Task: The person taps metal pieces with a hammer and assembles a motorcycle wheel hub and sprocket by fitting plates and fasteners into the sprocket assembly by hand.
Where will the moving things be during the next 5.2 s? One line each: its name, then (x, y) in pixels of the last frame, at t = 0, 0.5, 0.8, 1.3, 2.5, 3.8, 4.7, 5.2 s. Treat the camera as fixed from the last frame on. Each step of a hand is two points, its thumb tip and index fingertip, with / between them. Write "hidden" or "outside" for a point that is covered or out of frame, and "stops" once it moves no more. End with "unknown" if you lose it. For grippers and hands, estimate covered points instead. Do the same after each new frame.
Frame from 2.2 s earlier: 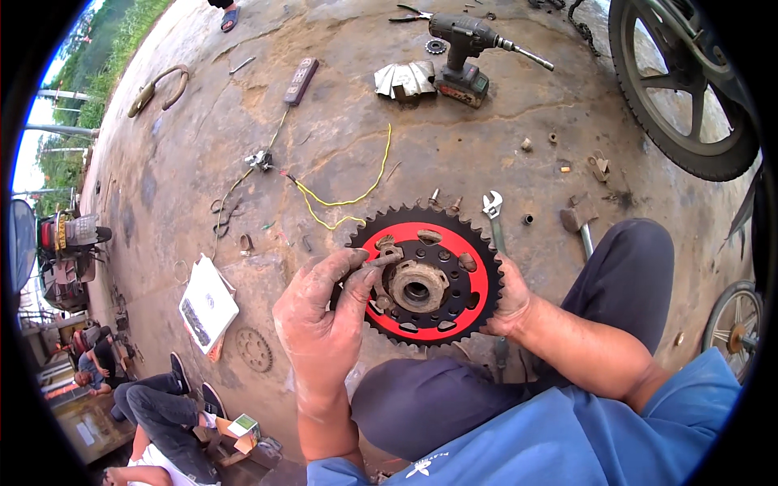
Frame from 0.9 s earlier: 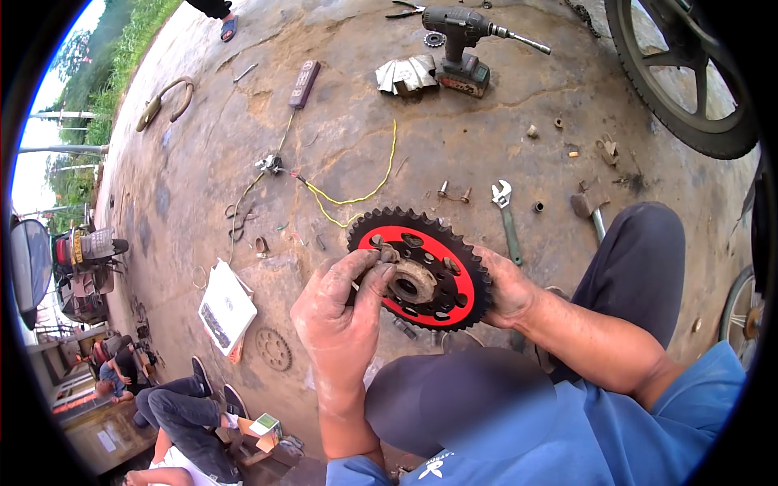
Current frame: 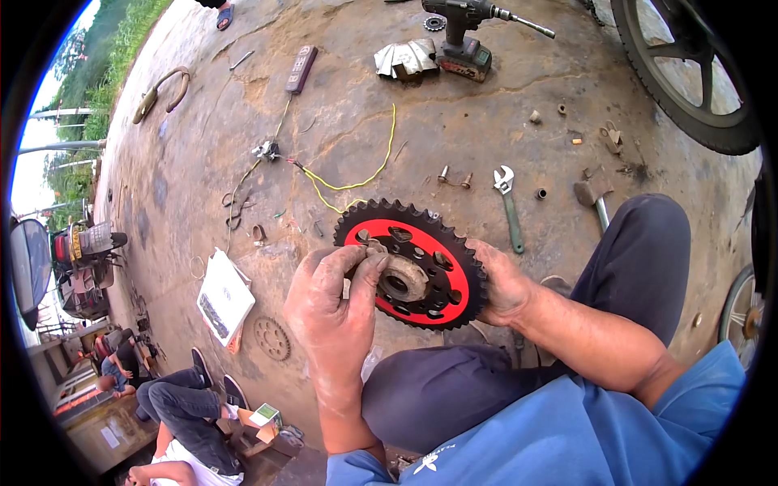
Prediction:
red and black sprocket with hub: (411, 265) (409, 264) (408, 262) (406, 267) (405, 262) (434, 240) (428, 237) (428, 244)
steel hex bolt: (374, 248) (375, 249) (375, 245) (373, 251) (369, 239) hidden (374, 220) (379, 224)
left hand: (370, 264)/(359, 254) (372, 262)/(361, 246) (371, 261)/(359, 242) (370, 258)/(351, 246) (373, 252)/(362, 240) (389, 235)/(375, 225) (374, 235)/(363, 221) (370, 238)/(353, 223)
right hand: (466, 243)/(415, 246) (464, 237)/(418, 243) (462, 233)/(416, 241) (462, 239)/(415, 246) (460, 230)/(415, 239) (480, 208)/(431, 213) (467, 210)/(416, 216) (479, 213)/(424, 218)

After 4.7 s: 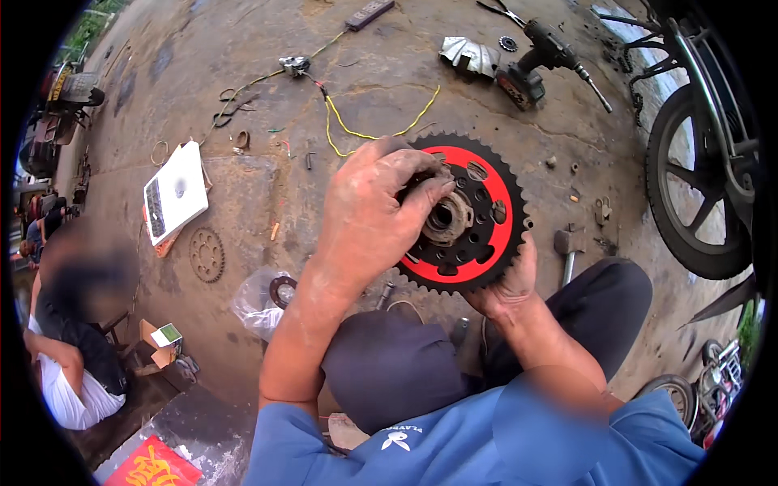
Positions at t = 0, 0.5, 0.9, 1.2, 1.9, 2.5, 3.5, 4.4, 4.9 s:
red and black sprocket with hub: (459, 213) (456, 219) (447, 221) (462, 212) (365, 231) (365, 236) (388, 219) (387, 218) (370, 169)
curved two-hole lock plate: hidden (437, 189) (410, 199) (432, 183) hidden hidden hidden hidden hidden
steel hex bolt: (440, 171) (446, 176) (430, 185) (451, 172) hidden hidden hidden hidden hidden
small steel nut: hidden hidden hidden hidden hidden (439, 199) (406, 234) (412, 234) hidden
left hand: (432, 184)/(429, 166) (429, 185)/(424, 162) (411, 195)/(409, 165) (422, 262)/(426, 202) (359, 263)/(368, 244) (372, 276)/(361, 248) (402, 261)/(397, 237) (405, 260)/(405, 242) (369, 225)/(360, 195)
right hand: (505, 206)/(458, 190) (512, 213)/(462, 195) (502, 213)/(454, 197) (513, 209)/(475, 193) (392, 246)/(403, 217) (439, 207)/(441, 199) (418, 243)/(412, 228) (424, 257)/(413, 234) (389, 246)/(392, 198)

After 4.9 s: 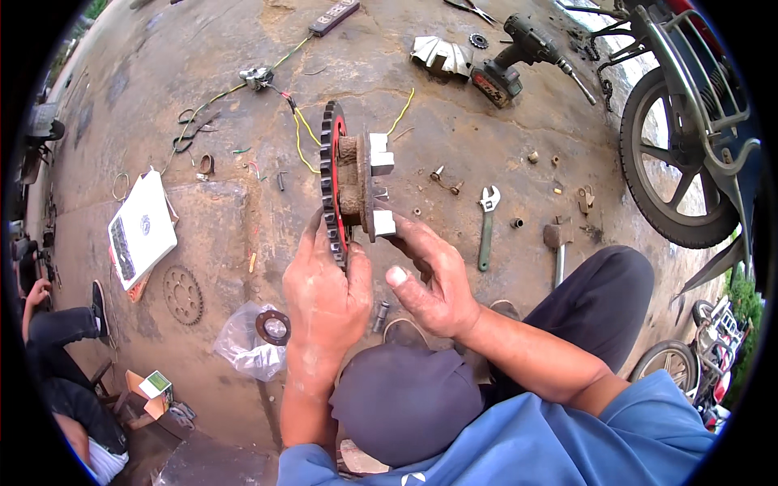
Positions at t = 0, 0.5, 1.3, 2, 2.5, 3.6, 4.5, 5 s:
red and black sprocket with hub: (350, 185) (410, 146) (441, 147) (452, 149) (442, 147) (413, 227) (375, 256) (375, 255)
curved two-hole lock plate: hidden (368, 130) (396, 139) (407, 154) (398, 147) hidden hidden hidden
steel hex bolt: hidden (374, 113) (405, 106) (414, 120) (410, 110) hidden hidden hidden
left hand: (356, 251)/(341, 217) (391, 209)/(377, 156) (341, 190)/(331, 176) (436, 217)/(432, 185) (408, 210)/(404, 171) (369, 223)/(385, 228) (365, 246)/(359, 250) (361, 245)/(357, 253)
right hand: (388, 273)/(380, 215) (471, 169)/(406, 155) (461, 216)/(431, 165) (472, 213)/(449, 175) (452, 214)/(435, 173) (397, 243)/(396, 235) (380, 261)/(384, 248) (378, 263)/(387, 253)

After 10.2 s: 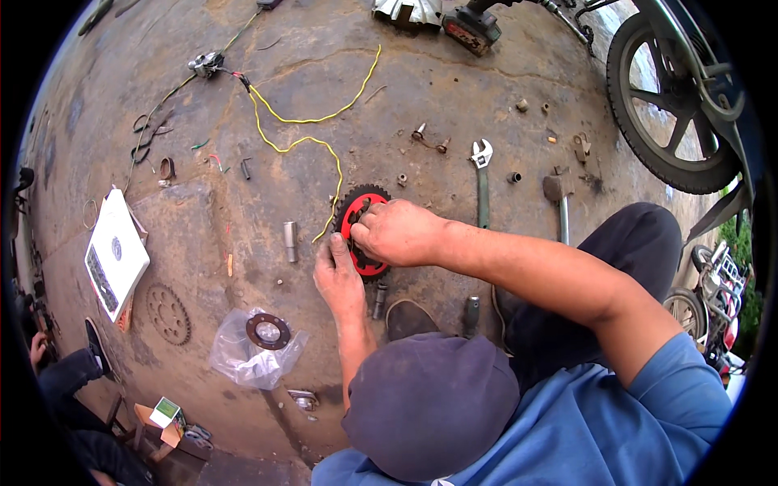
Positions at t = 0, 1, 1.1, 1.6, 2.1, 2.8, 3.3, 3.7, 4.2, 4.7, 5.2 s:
curved two-hole lock plate: (429, 143) (429, 143) (429, 143) (429, 147) (409, 174) (447, 146) (444, 146) (463, 151) (402, 173) (413, 157) (423, 149)
steel hex bolt: (418, 131) (418, 131) (418, 131) (418, 131) (404, 177) hidden hidden (460, 186) (463, 169) (449, 229) hidden
rusty hex bolt: (444, 146) (444, 146) (444, 146) hidden hidden (473, 128) (465, 132) (475, 133) (473, 168) (468, 197) (464, 224)
left hand: (333, 234)/(344, 239) (360, 239)/(350, 228) (344, 245)/(338, 242) (330, 249)/(299, 244) (425, 179)/(423, 152) (440, 161)/(445, 141) (444, 156)/(443, 147) (473, 158)/(473, 161) (416, 166)/(412, 165) (407, 162)/(405, 147) (408, 163)/(422, 146)
right hand: (365, 247)/(373, 234) (202, 152)/(142, 117) (398, 78)/(373, 57) (439, 156)/(436, 144) (457, 161)/(447, 151) (468, 150)/(453, 118) (474, 146)/(451, 119) (488, 132)/(449, 129) (463, 182)/(458, 172) (460, 224)/(459, 212) (434, 159)/(427, 141)

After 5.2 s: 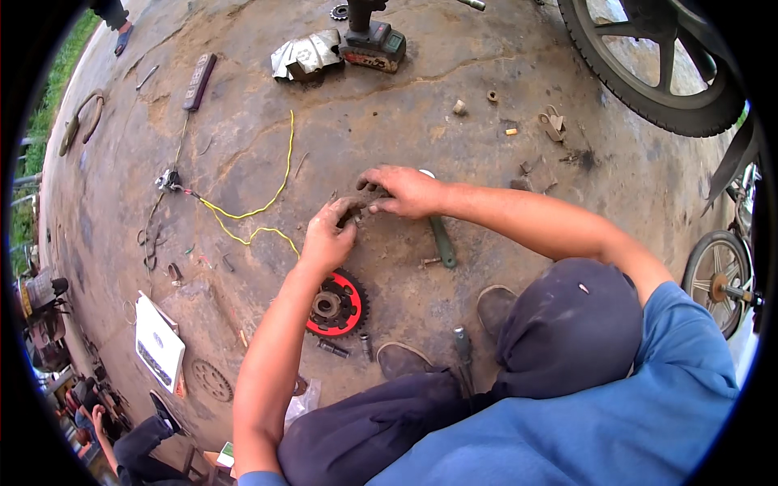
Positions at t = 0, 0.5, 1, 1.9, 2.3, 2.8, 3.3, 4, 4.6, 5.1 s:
hammer with metal handle: (523, 185) (523, 185) (523, 185) (523, 185) (523, 185) (548, 202) (459, 176) (391, 185) (367, 191) (433, 152)
curved two-hole lock plate: (362, 202) (365, 206) (369, 216) (373, 190) (375, 178) stops
left hand: (349, 224)/(358, 201) (355, 226)/(357, 208) (358, 235)/(359, 220) (381, 249)/(379, 234) (354, 214)/(350, 200) (366, 182)/(361, 180) (320, 186)/(318, 180) (321, 195)/(318, 189) (314, 184)/(312, 178) (350, 190)/(342, 178)
right hand: (374, 209)/(364, 192) (371, 208)/(369, 202) (368, 216)/(375, 216) (395, 191)/(386, 178) (527, 150)/(533, 138) (541, 207)/(544, 200) (455, 186)/(470, 174) (388, 190)/(407, 176) (375, 201)/(389, 183) (423, 157)/(437, 156)

